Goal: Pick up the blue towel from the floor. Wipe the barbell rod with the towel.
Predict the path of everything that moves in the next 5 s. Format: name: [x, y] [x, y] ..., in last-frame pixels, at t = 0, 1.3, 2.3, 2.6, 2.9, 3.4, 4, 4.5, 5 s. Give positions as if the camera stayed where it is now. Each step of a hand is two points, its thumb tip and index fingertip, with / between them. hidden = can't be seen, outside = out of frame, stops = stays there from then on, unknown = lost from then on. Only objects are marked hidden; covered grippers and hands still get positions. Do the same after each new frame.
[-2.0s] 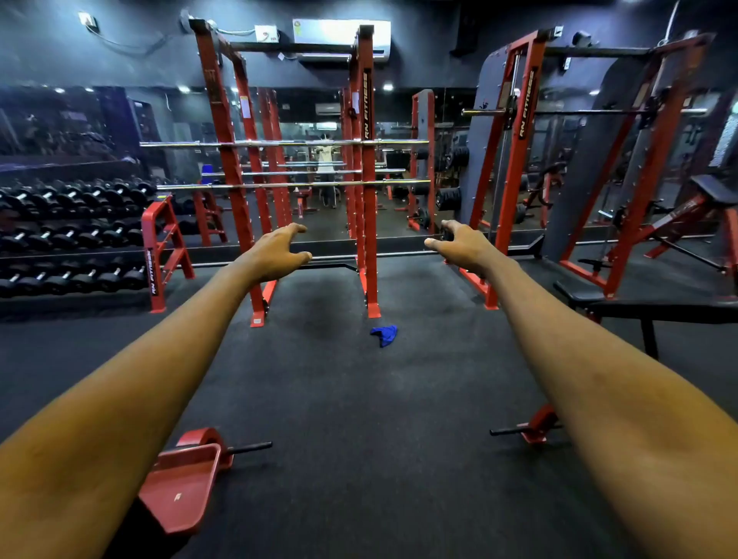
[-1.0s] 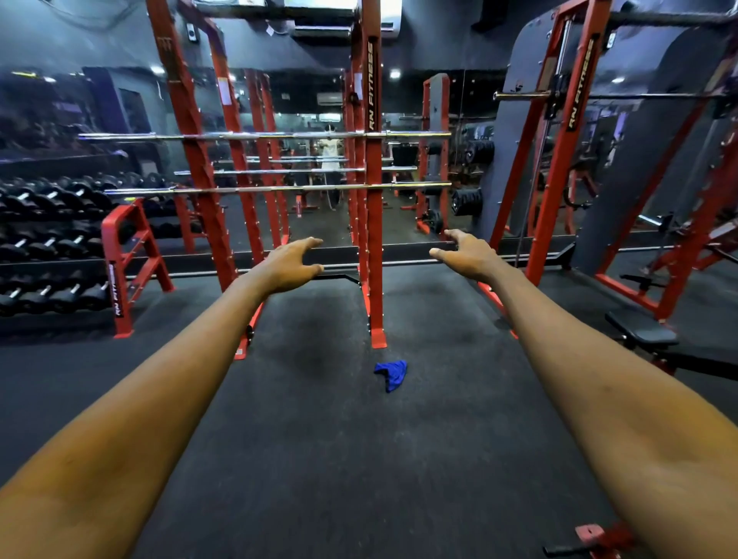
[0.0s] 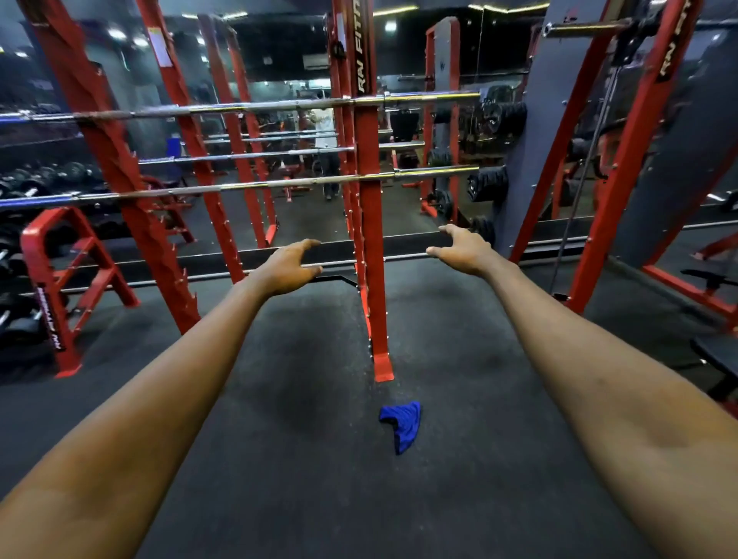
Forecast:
blue towel: [404, 422] [404, 422] [405, 414] [402, 405] [392, 387] [388, 320] [382, 238] [366, 198] [373, 174]
left hand: [321, 269]/[317, 243] [382, 335]/[380, 331] [376, 408]/[378, 401] [376, 401]/[379, 395] [376, 372]/[378, 368] [373, 300]/[375, 297] [360, 237]/[359, 237] [339, 210]/[350, 228] [353, 198]/[356, 199]
right hand: [427, 250]/[441, 230] [411, 337]/[418, 337] [396, 420]/[402, 417] [398, 404]/[399, 406] [401, 372]/[401, 371] [387, 300]/[382, 301] [378, 215]/[376, 212] [371, 155]/[374, 162] [384, 141]/[380, 140]

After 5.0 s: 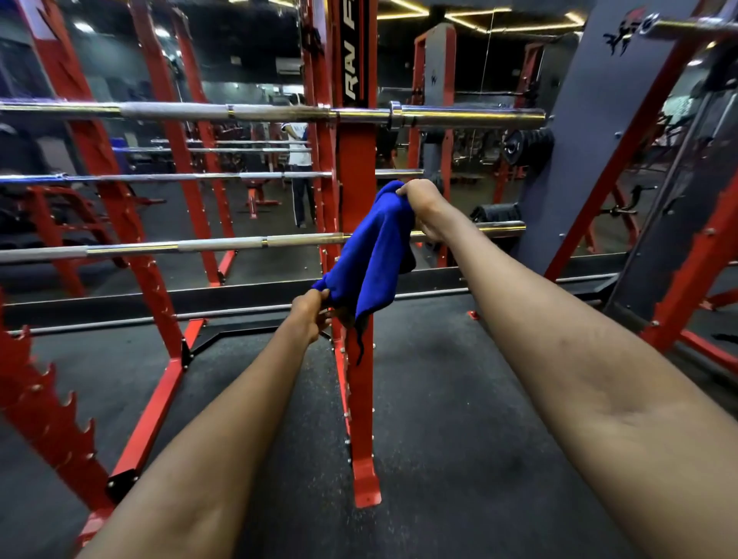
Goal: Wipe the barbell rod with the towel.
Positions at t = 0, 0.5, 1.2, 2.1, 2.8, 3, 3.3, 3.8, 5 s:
blue towel: [371, 256] [370, 263] [352, 236] [356, 251] [360, 242] [361, 248] [358, 251] [342, 232] [333, 220]
left hand: [330, 298]/[336, 298] [303, 226]/[307, 244] [279, 210]/[274, 215] [289, 236]/[287, 250] [293, 227]/[291, 215] [290, 214]/[283, 221] [314, 202]/[313, 208] [345, 189]/[341, 179] [345, 202]/[340, 199]
right hand: [399, 198]/[392, 198] [416, 195]/[416, 204] [416, 186]/[426, 192] [424, 183]/[416, 176] [423, 196]/[429, 187] [429, 193]/[434, 201] [397, 180]/[403, 193] [352, 181]/[348, 174] [354, 241]/[338, 223]

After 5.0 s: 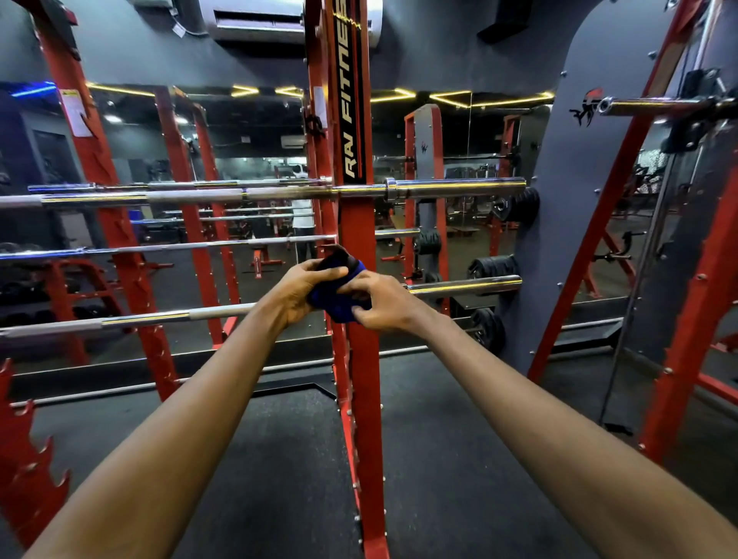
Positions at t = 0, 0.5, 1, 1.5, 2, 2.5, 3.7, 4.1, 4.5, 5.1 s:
blue towel: [338, 290] [363, 294] [434, 308] [477, 276] [468, 272] [462, 278] [506, 275] [506, 278] [507, 298] [493, 304]
left hand: [349, 273]/[344, 268] [349, 281]/[354, 264] [395, 284]/[400, 276] [421, 291]/[414, 276] [436, 296]/[428, 277] [442, 278]/[435, 288] [456, 276]/[448, 290] stops
right hand: [358, 308]/[342, 292] [364, 299]/[375, 285] [430, 302]/[438, 294] [484, 277]/[479, 260] [467, 285]/[465, 268] [458, 283]/[460, 270] [494, 275]/[501, 267] [503, 275]/[515, 272] [524, 293]/[517, 290] [508, 291]/[492, 290]

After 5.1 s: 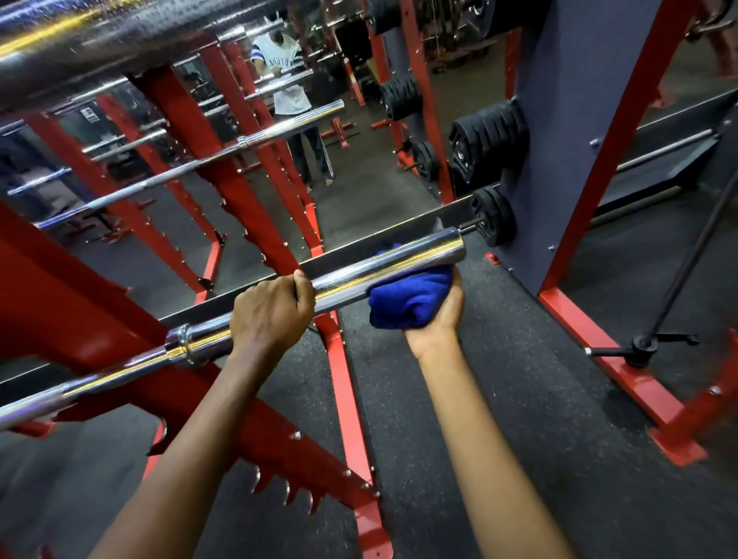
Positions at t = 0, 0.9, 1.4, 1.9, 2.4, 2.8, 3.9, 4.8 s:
blue towel: [411, 295] [406, 247] [351, 264] [329, 278] [319, 289] [322, 293] [322, 324] [243, 308]
left hand: [297, 270]/[292, 312] [274, 279]/[268, 312] [265, 281]/[261, 314] [258, 289]/[262, 306] [244, 296]/[242, 324] [247, 293]/[252, 313] [201, 319]/[204, 335] [162, 333]/[160, 364]
right hand: [441, 262]/[411, 259] [366, 245]/[390, 220] [313, 271]/[332, 245] [301, 290]/[320, 253] [298, 296]/[319, 256] [302, 297]/[331, 265] [306, 313]/[356, 314] [229, 307]/[248, 273]

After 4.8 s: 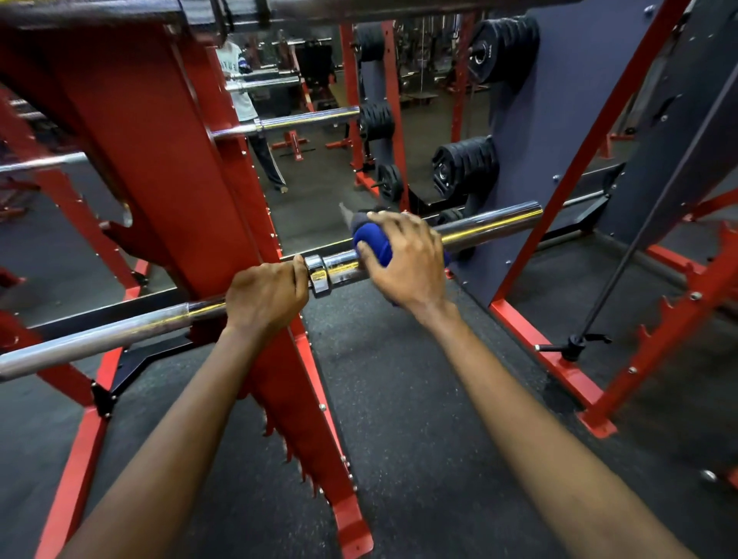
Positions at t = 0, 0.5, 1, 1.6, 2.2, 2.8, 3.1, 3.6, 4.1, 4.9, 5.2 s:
blue towel: [378, 243] [372, 250] [354, 254] [371, 257] [348, 294] [359, 303] [358, 298] [343, 260] [266, 286] [284, 283] [271, 285]
left hand: [294, 261]/[280, 294] [299, 266]/[287, 283] [279, 307]/[282, 266] [287, 305]/[284, 267] [271, 293]/[286, 265] [270, 290]/[289, 264] [268, 290]/[288, 263] [277, 316]/[275, 267] [207, 344]/[204, 296] [153, 347]/[156, 305] [151, 341]/[156, 302]
right hand: [371, 239]/[383, 214] [357, 249]/[371, 214] [341, 259]/[359, 220] [352, 261]/[390, 238] [370, 268]/[347, 257] [389, 272]/[359, 273] [371, 272]/[392, 279] [322, 253]/[341, 226] [242, 289]/[261, 256] [283, 296]/[284, 252] [245, 288]/[263, 257]

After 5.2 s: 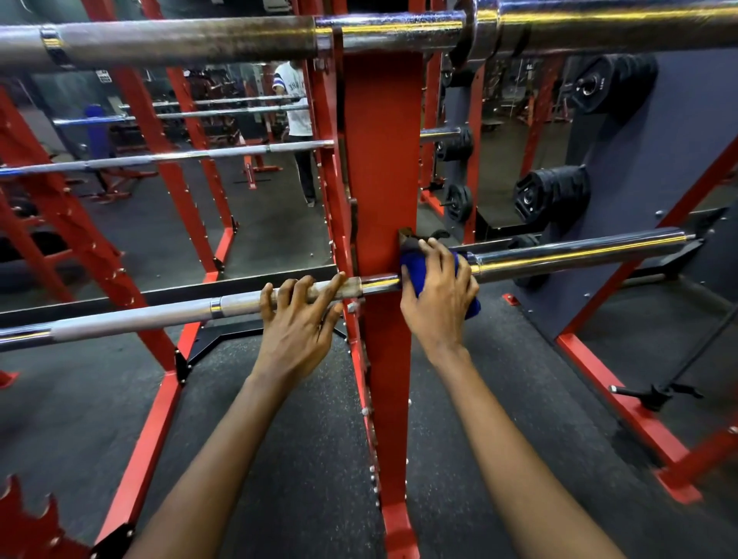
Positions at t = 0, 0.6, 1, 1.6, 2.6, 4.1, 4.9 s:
blue towel: [429, 273] [396, 315] [390, 321] [380, 316] [392, 293] [308, 301] [264, 295]
left hand: [333, 305]/[335, 273] [333, 306]/[337, 274] [332, 308]/[336, 274] [308, 337]/[313, 279] [304, 334]/[311, 278] [232, 319]/[250, 282] [187, 320]/[200, 285]
right hand: [406, 273]/[425, 247] [426, 299]/[429, 292] [421, 298]/[418, 294] [370, 295]/[384, 273] [382, 284]/[404, 271] [297, 298]/[312, 261] [238, 293]/[255, 272]

